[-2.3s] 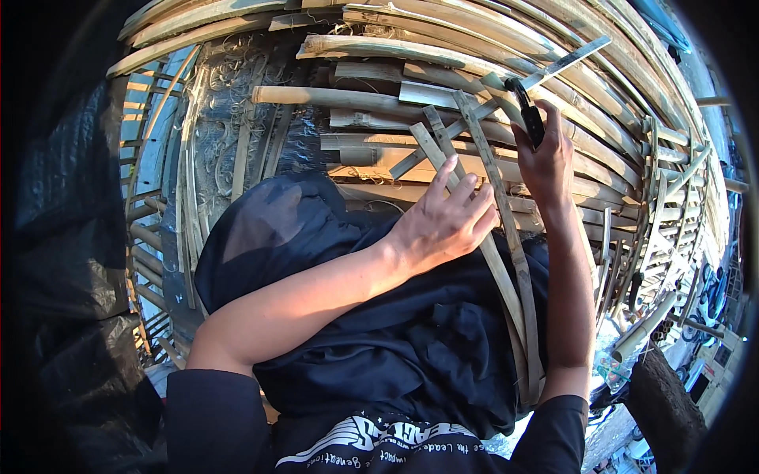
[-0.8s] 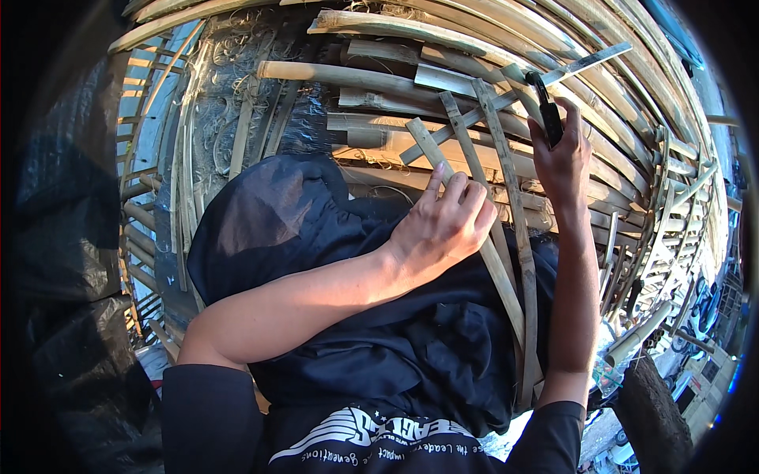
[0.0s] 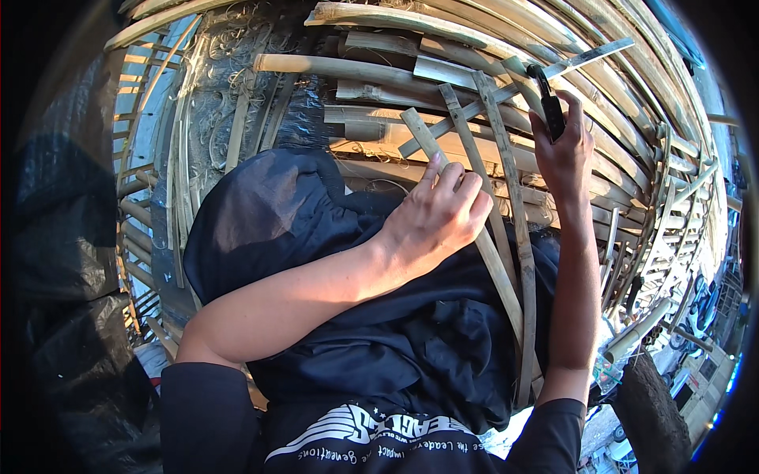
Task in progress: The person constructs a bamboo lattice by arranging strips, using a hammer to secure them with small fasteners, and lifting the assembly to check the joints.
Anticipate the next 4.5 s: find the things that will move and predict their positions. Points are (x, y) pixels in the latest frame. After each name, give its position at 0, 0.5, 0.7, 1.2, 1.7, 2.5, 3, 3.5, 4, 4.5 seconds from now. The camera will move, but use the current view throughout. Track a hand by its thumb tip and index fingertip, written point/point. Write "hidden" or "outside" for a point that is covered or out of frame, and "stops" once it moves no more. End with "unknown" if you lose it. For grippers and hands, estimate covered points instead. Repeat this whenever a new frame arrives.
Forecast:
black claw hammer: (549, 101) (549, 101) (550, 101) (565, 103) (548, 214) (533, 204) (556, 195) (544, 199) (514, 218) (513, 221)
left hand: (467, 211)/(468, 200) (466, 210)/(465, 200) (468, 213)/(468, 204) (470, 219)/(483, 201) (461, 166)/(471, 160) (433, 136)/(423, 148) (445, 133)/(434, 140) stops
right hand: (533, 114)/(557, 95) (534, 113)/(556, 96) (533, 113)/(556, 96) (537, 124)/(559, 129) (496, 239)/(528, 216) (515, 228)/(525, 201) (527, 230)/(538, 192) (520, 235)/(534, 200) (516, 241)/(507, 176) (518, 247)/(509, 182)

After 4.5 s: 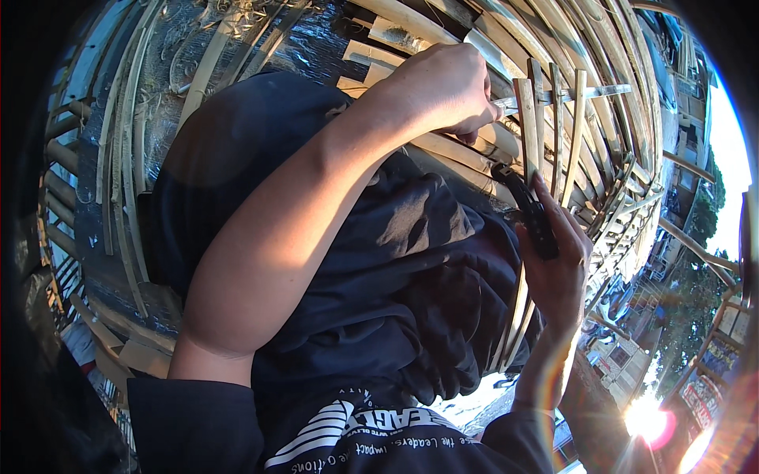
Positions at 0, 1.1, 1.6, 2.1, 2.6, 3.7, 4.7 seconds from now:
black claw hammer: (529, 207) (511, 218) (558, 209) (543, 202) (538, 210) (543, 188) (552, 137)
bamboo lattice of four strips and a crosspiece: (551, 168) (558, 172) (550, 166) (544, 166) (535, 169) (524, 178) (509, 168)
left hand: (490, 115)/(467, 112) (521, 89)/(483, 114) (502, 85)/(469, 102) (495, 85)/(458, 102) (471, 86)/(434, 103) (491, 56)/(487, 46) (531, 185)/(539, 149)
right hand: (524, 230)/(537, 175) (516, 239)/(528, 191) (522, 225)/(547, 226) (519, 221)/(550, 218) (516, 226)/(546, 224) (534, 205)/(544, 208) (545, 149)/(556, 147)

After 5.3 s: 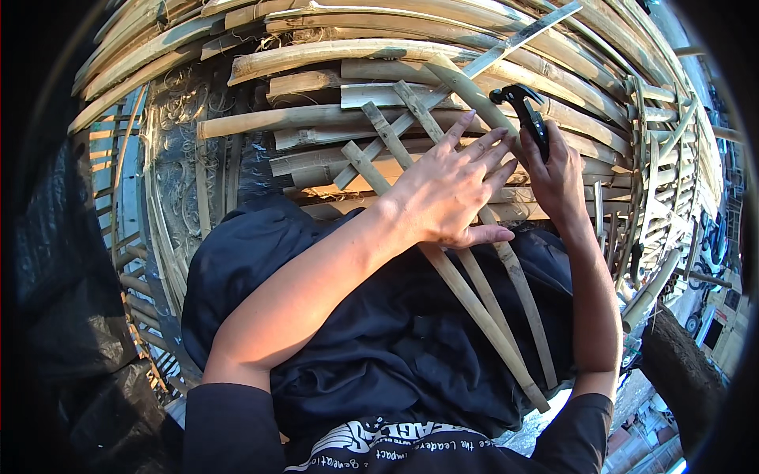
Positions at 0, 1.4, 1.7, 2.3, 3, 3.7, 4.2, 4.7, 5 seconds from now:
black claw hammer: (529, 116) (477, 74) (514, 60) (513, 102) (509, 106) (510, 103) (511, 98) (515, 96) (530, 87)
bamboo lattice of four strips and a crosspiece: (472, 184) (471, 174) (469, 173) (464, 176) (464, 176) (471, 172) (475, 166) stops
left hand: (511, 237)/(510, 157) (514, 230)/(506, 163) (516, 231)/(505, 164) (403, 121)/(385, 110) (424, 121)/(390, 114) (427, 109)/(394, 97) (431, 102)/(400, 89) (488, 164)/(492, 142) (516, 178)/(509, 118)
right hand: (522, 133)/(533, 140) (486, 96)/(504, 90) (504, 87)/(524, 89) (498, 140)/(527, 116) (497, 137)/(525, 117) (500, 128)/(528, 113) (501, 122)/(529, 109) (501, 119)/(530, 110) (513, 114)/(533, 112)

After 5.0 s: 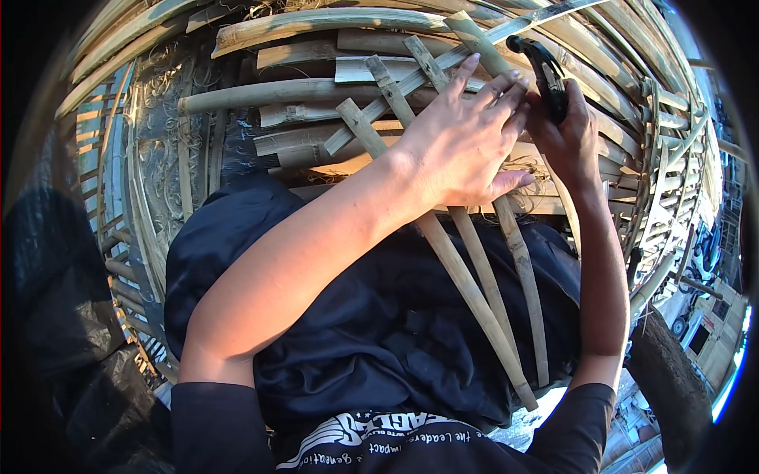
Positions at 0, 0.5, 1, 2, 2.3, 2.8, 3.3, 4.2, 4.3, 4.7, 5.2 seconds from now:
black claw hammer: (547, 75) (574, 52) (515, 34) (588, 1) (510, 32) (529, 12) outside (517, 30) outside outside (495, 41)
left hand: (526, 171)/(523, 105) (538, 185)/(528, 99) (532, 179)/(524, 100) (523, 181)/(527, 103) (521, 187)/(522, 114) (518, 182)/(523, 110) (514, 182)/(531, 107) (519, 186)/(539, 110) (515, 184)/(535, 107) (512, 186)/(535, 113) (514, 194)/(529, 129)
right hand: (526, 101)/(547, 101) (552, 68)/(571, 77) (521, 63)/(531, 48) (533, 43)/(545, 36) (511, 52)/(516, 39) (514, 53)/(527, 42) (539, 25)/(538, 8) (530, 38)/(535, 22) (526, 24)/outside (520, 41)/(517, 13) (502, 56)/(521, 55)

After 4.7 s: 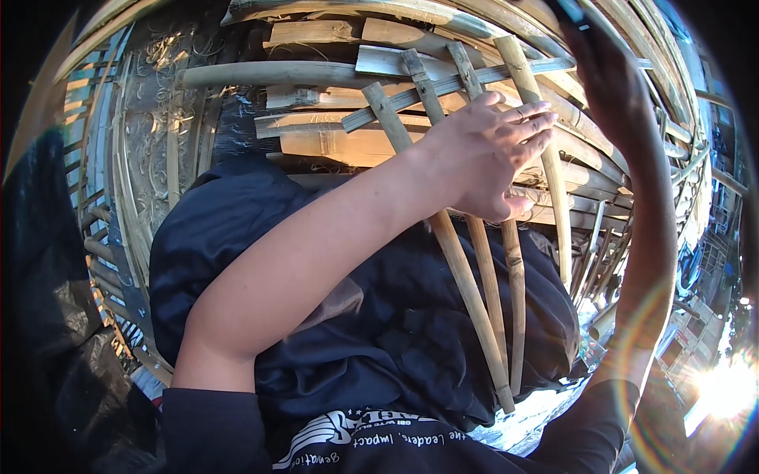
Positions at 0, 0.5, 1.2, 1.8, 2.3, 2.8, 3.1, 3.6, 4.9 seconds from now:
black claw hammer: (572, 12) (521, 49) (651, 64) (631, 110) (593, 95) (582, 71) (589, 59) (599, 46) (521, 37)
bamboo lattice of four strips and a crosspiece: (500, 166) (498, 171) (498, 173) (507, 184) (504, 170) (501, 165) (502, 163) (495, 165) (500, 173)
left hand: (519, 195)/(552, 127) (520, 203)/(542, 141) (521, 212)/(532, 159) (528, 207)/(491, 170) (526, 195)/(503, 154) (541, 204)/(542, 136) (543, 208)/(544, 130) (526, 198)/(537, 128) (548, 247)/(570, 192)
right hand: (547, 53)/(547, 25) (527, 66)/(544, 67) (643, 74)/(624, 73) (619, 123)/(605, 116) (569, 106)/(577, 108) (568, 88)/(581, 72) (565, 77)/(579, 48) (572, 65)/(580, 44) (522, 60)/(540, 56)

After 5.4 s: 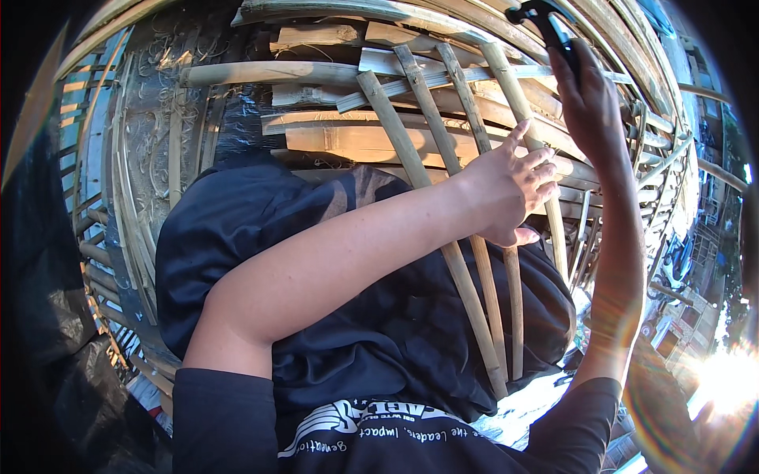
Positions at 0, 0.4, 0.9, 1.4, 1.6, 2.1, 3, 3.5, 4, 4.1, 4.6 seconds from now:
black claw hammer: (554, 33) (536, 83) (540, 76) (521, 61) (523, 48) (524, 64) (524, 57) (563, 112) (555, 124) (570, 138) (572, 164)
bamboo lattice of four strips and a crosspiece: (491, 166) (486, 169) (486, 167) (487, 167) (489, 166) (490, 169) (489, 170) (490, 168) (493, 167) (489, 168) (486, 190)
left hand: (533, 234)/(549, 180) (525, 231)/(541, 179) (525, 228)/(539, 178) (524, 230)/(544, 179) (525, 229)/(546, 179) (524, 231)/(544, 180) (522, 232)/(545, 181) (524, 233)/(541, 183) (525, 230)/(530, 185) (526, 230)/(532, 186) (429, 75)/(404, 58)
right hand: (551, 55)/(559, 49) (537, 106)/(549, 99) (541, 101)/(554, 96) (519, 80)/(537, 76) (526, 67)/(545, 67) (521, 80)/(536, 66) (523, 76)/(540, 69) (557, 128)/(571, 124) (542, 145)/(558, 139) (553, 160)/(568, 161) (548, 175)/(556, 178)

